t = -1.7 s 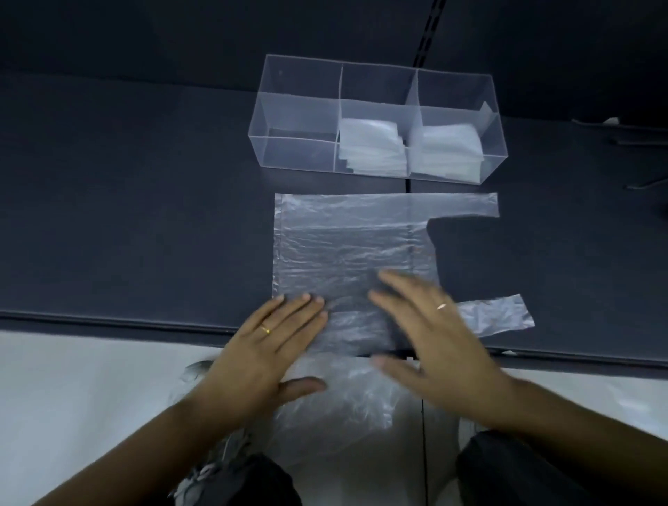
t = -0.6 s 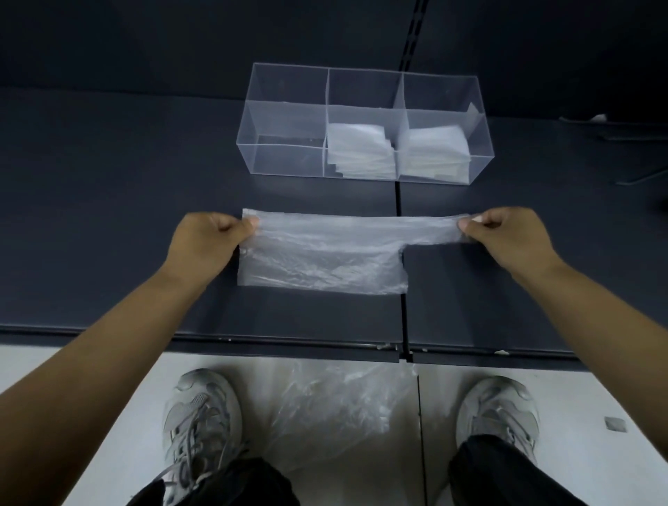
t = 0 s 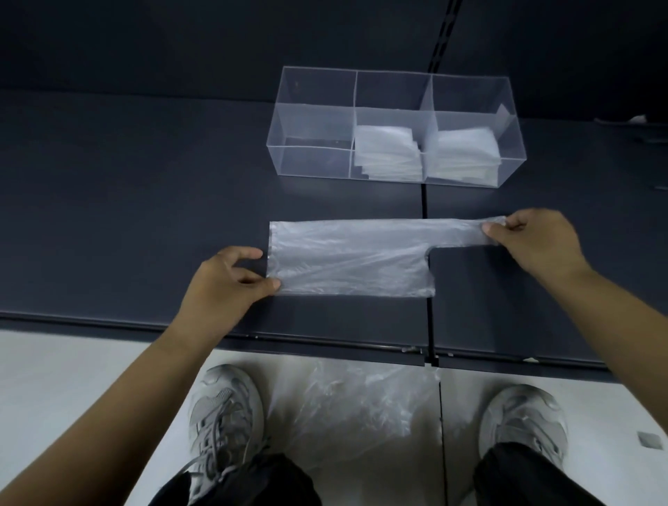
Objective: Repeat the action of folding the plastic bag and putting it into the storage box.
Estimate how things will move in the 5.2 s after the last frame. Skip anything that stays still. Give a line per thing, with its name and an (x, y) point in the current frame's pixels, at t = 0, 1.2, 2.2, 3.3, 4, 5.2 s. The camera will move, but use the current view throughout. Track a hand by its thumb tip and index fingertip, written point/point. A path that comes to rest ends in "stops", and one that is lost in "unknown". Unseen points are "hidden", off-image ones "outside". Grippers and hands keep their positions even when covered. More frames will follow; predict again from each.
translucent plastic bag: (355, 256) (355, 258) (358, 253) (358, 245) (343, 246) (391, 261)
left hand: (282, 279)/(264, 254) (292, 267)/(254, 217) (362, 304)/(352, 268) (243, 238)/(252, 239) (341, 289)/(324, 240) (327, 279)/(313, 223)
right hand: (484, 222)/(503, 241) (417, 283)/(426, 231) (410, 283)/(412, 288) (399, 227)/(404, 238) (349, 242)/(341, 208) (490, 275)/(499, 271)

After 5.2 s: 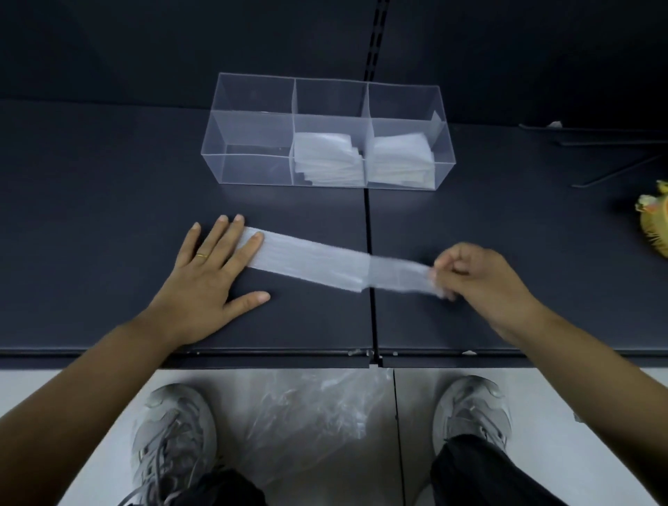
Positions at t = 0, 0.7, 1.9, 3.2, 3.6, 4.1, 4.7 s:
translucent plastic bag: (334, 266) (325, 263) (305, 266) (296, 253) (293, 253) (299, 246) (329, 143)
left hand: (269, 288)/(256, 231) (356, 263)/(366, 256) (319, 299)/(327, 283) (304, 275)/(274, 219) (308, 274)/(259, 228) (309, 249)/(302, 244) (290, 293)/(285, 278)
right hand: (429, 274)/(436, 270) (388, 237)/(343, 282) (361, 279)/(358, 251) (316, 259)/(331, 245) (305, 258)/(314, 259) (315, 248)/(316, 226) (344, 139)/(356, 138)

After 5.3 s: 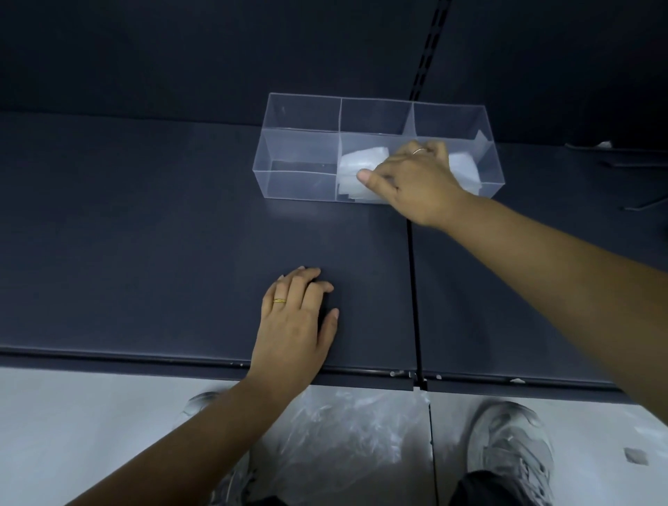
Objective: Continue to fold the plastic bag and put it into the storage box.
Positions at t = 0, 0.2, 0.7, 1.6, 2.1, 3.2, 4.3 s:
translucent plastic bag: (350, 434) (350, 434) (336, 436) (372, 322) (365, 336) (345, 353) (302, 312)
left hand: (331, 308)/(326, 292) (338, 327)/(327, 288) (337, 341)/(323, 290) (347, 313)/(333, 325) (345, 293)/(345, 281) (354, 237)/(352, 245) (247, 223)/(250, 231)
right hand: (363, 167)/(377, 189) (365, 225)/(365, 203) (399, 457)/(391, 445) (364, 307)/(384, 262) (374, 272)/(378, 274) (375, 252)/(384, 241) (421, 216)/(414, 233)

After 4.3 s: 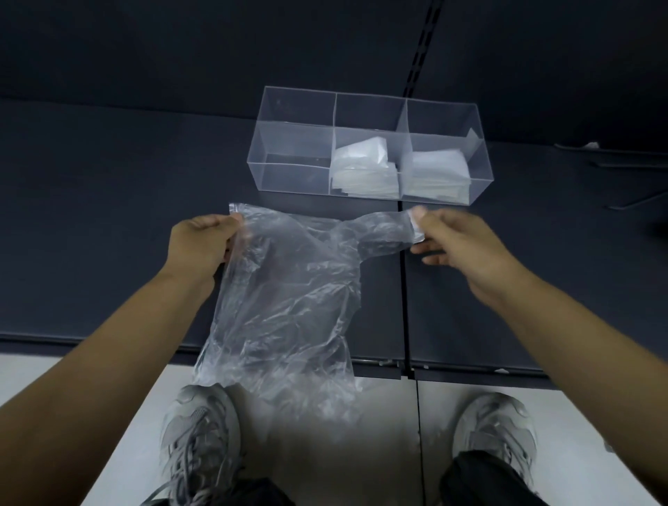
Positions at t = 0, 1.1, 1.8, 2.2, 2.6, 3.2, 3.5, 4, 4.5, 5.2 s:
translucent plastic bag: (294, 303) (320, 283) (319, 281) (326, 271) (326, 271) (335, 282) (332, 286) (337, 289) (324, 291) (330, 293)
left hand: (241, 214)/(244, 223) (247, 320)/(253, 329) (242, 329)/(249, 333) (242, 329)/(250, 333) (242, 330)/(250, 333) (253, 346)/(251, 351) (245, 286)/(249, 273) (299, 310)/(275, 262) (304, 264)/(283, 218) (279, 377)/(292, 358)
right hand: (411, 210)/(405, 227) (394, 368)/(386, 331) (418, 348)/(412, 344) (481, 301)/(492, 305) (472, 289)/(466, 303) (496, 320)/(498, 321) (420, 275)/(419, 252) (389, 307)/(416, 260) (328, 257)/(337, 214) (327, 392)/(322, 352)

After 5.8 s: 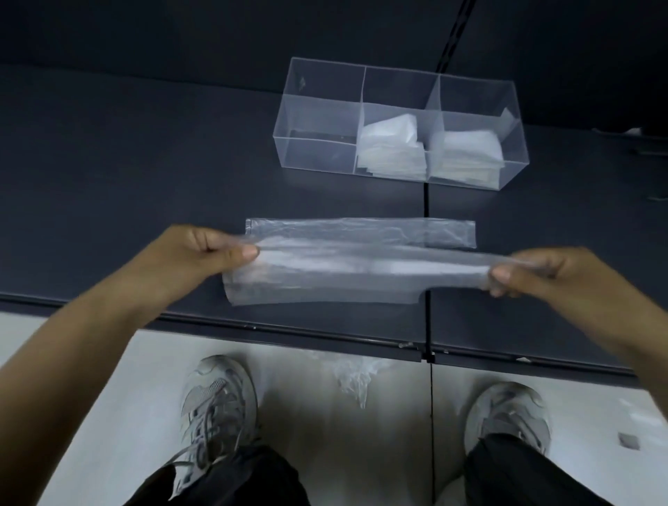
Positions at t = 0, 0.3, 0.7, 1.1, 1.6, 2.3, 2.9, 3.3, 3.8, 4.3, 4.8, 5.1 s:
translucent plastic bag: (344, 263) (338, 255) (349, 254) (332, 254) (319, 256) (336, 256) (346, 253) (348, 257) (336, 248) (356, 247) (363, 247) (365, 247)
left hand: (256, 250)/(263, 246) (265, 225)/(248, 247) (299, 241)/(302, 224) (305, 266)/(300, 238) (218, 268)/(224, 298) (293, 272)/(263, 222) (347, 316)/(336, 262) (335, 286)/(337, 277) (257, 246)/(261, 260) (337, 298)/(317, 244) stops
right hand: (493, 272)/(483, 283) (457, 228)/(458, 235) (455, 226)/(479, 245) (351, 254)/(345, 216) (324, 280)/(320, 234) (367, 275)/(382, 225) (405, 282)/(406, 288) (363, 328)/(364, 248) (402, 233)/(406, 243) (408, 232)/(412, 222) (398, 270)/(407, 218) (471, 230)/(471, 212)

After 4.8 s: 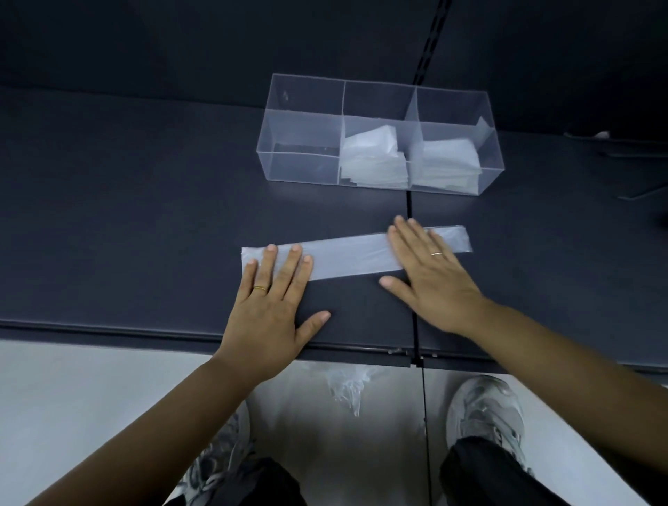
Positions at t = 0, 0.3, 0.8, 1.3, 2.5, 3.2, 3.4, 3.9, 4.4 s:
translucent plastic bag: (350, 256) (351, 255) (364, 277) (355, 277) (341, 276) (333, 272) (330, 271) (332, 265) (331, 254)
left hand: (325, 309)/(305, 259) (325, 308)/(305, 259) (342, 296)/(322, 247) (440, 284)/(442, 283) (380, 324)/(384, 324) (388, 356)/(360, 295) (381, 348)/(354, 292) (347, 300)/(354, 279) (309, 235)/(320, 255)
right hand: (384, 277)/(392, 225) (453, 235)/(453, 217) (467, 298)/(469, 288) (478, 236)/(435, 245) (383, 298)/(384, 288) (375, 293)/(379, 284) (382, 290)/(382, 270) (392, 297)/(364, 248) (344, 258)/(352, 261)

